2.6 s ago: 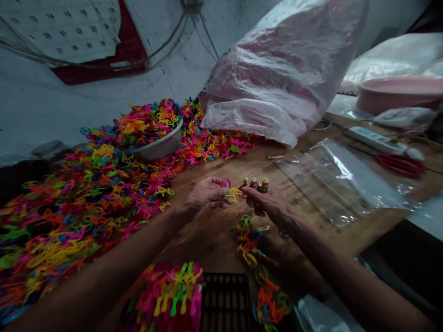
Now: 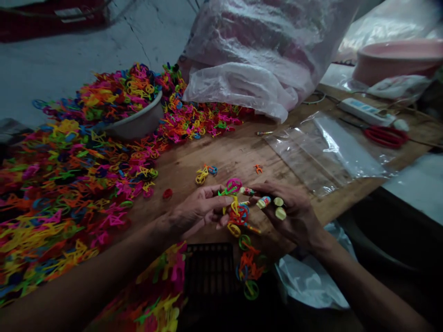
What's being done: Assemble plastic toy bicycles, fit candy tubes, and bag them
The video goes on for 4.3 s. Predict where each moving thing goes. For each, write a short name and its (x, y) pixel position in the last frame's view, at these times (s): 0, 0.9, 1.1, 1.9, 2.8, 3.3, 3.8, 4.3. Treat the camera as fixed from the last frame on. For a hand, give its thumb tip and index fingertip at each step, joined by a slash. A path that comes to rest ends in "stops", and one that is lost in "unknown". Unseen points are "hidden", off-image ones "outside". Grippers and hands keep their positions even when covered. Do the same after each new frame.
bunch of candy tubes: (269, 202) (270, 214) (269, 216) (273, 223) (270, 215) (255, 205) (256, 196) (261, 198)
toy bicycle with pink wheel and green handlebar: (233, 196) (238, 199) (239, 201) (243, 207) (234, 198) (234, 198) hidden hidden
toy bicycle with yellow and blue wheels: (206, 173) (206, 173) (206, 173) (206, 173) (204, 173) (210, 176) (219, 190) (226, 186)
left hand: (234, 200)/(240, 197) (243, 203)/(240, 204) (246, 204)/(242, 206) (250, 206)/(240, 212) (207, 174)/(203, 175) (212, 174)/(208, 176) (219, 190)/(222, 188) (225, 187)/(231, 186)
right hand: (262, 209)/(249, 195) (265, 218)/(252, 201) (265, 219)/(252, 204) (266, 226)/(252, 206) (268, 217)/(252, 197) (243, 207)/(237, 199) (239, 193)/(237, 190) (246, 193)/(238, 184)

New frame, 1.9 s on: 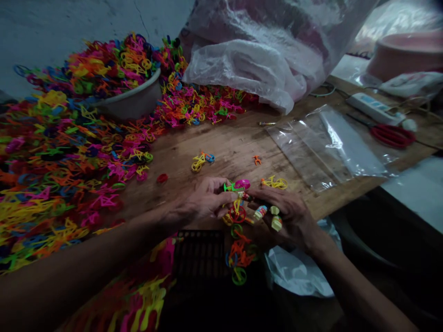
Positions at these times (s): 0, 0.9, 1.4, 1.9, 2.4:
bunch of candy tubes: (267, 213) (265, 206) (251, 194) (253, 185) (258, 187)
toy bicycle with pink wheel and green handlebar: (238, 196) (230, 186) (230, 186) hidden hidden
toy bicycle with yellow and blue wheels: (202, 161) (200, 159) (207, 163) (215, 177) (223, 174)
left hand: (246, 195)/(235, 201) (203, 160)/(199, 161) (208, 160)/(205, 163) (214, 176)/(218, 175) (221, 174)/(227, 174)
right hand: (260, 216)/(247, 195) (263, 207)/(249, 187) (237, 196)/(232, 188) (235, 181)/(233, 178) (242, 181)/(234, 171)

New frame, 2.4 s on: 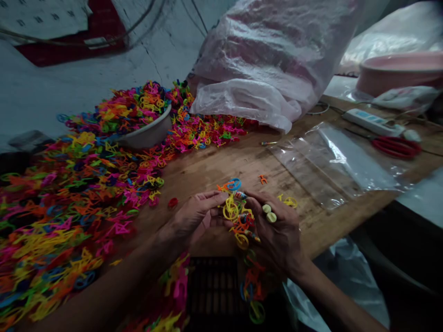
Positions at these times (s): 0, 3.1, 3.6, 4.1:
bunch of candy tubes: (267, 211) hidden hidden (196, 213)
left hand: (230, 199)/(235, 198) (69, 292)/(84, 259) (51, 298)/(71, 266) (88, 216)/(87, 214)

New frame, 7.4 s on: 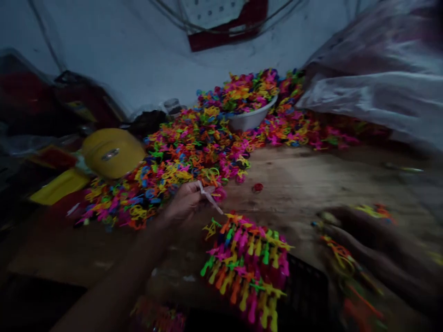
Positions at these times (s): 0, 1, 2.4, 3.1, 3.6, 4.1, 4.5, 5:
orange toy bicycle with lime and pink wheels: (213, 221) (334, 196) (400, 245) outside outside outside outside outside
white scrap strip: (210, 197) (305, 206) (351, 252) hidden hidden hidden hidden hidden
left hand: (217, 189)/(215, 194) (322, 200)/(318, 204) (403, 259)/(363, 253) outside outside/(411, 253) outside outside/(412, 312) (288, 266)/(294, 240)

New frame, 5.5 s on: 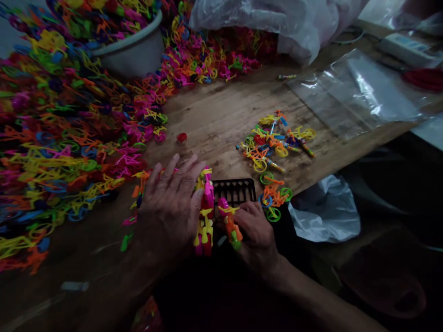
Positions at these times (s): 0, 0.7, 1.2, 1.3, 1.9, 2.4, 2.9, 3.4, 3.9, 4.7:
orange toy bicycle with lime and pink wheels: (230, 223) (220, 225) (224, 228) (230, 227) (236, 238) (220, 235) (212, 223) (208, 222) stops
orange toy bicycle with green wheels: (274, 196) (274, 196) (274, 196) (274, 196) (274, 196) (274, 196) (274, 196) (273, 192) (237, 165) (242, 159)
orange and yellow toy bicycle with candy tube: hidden hidden hidden hidden hidden hidden hidden hidden (295, 136) (287, 128)
left hand: (203, 192)/(206, 163) (232, 224)/(238, 185) (232, 211)/(239, 178) (236, 210)/(240, 176) (233, 198)/(234, 169) (235, 202)/(236, 172) (224, 217)/(227, 180) (220, 211)/(235, 177) (211, 202)/(223, 171) (210, 203)/(224, 168)
right hand: (230, 227)/(224, 227) (228, 228)/(222, 225) (229, 225)/(224, 227) (231, 228)/(223, 225) (234, 233)/(224, 226) (224, 224)/(219, 222) (222, 224)/(219, 222) (279, 202)/(264, 194) (253, 163)/(239, 154) (284, 140)/(288, 141)

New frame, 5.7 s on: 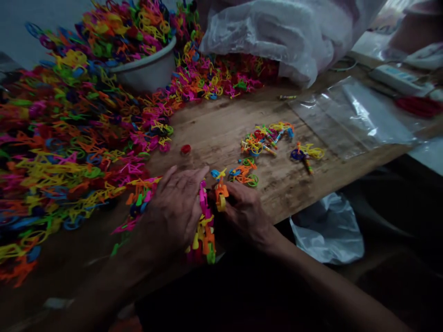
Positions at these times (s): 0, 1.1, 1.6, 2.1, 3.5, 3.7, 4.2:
orange and yellow toy bicycle with candy tube: (220, 189) (209, 187) (208, 191) (208, 191) hidden hidden hidden
yellow and purple toy bicycle with candy tube: (305, 153) (305, 153) (300, 152) (264, 197) (217, 241) (216, 240) hidden
right hand: (222, 197)/(218, 203) (222, 198)/(219, 196) (306, 159)/(307, 161) (250, 201)/(256, 195) (227, 235)/(218, 233) (227, 233)/(219, 235) (292, 175)/(280, 169)

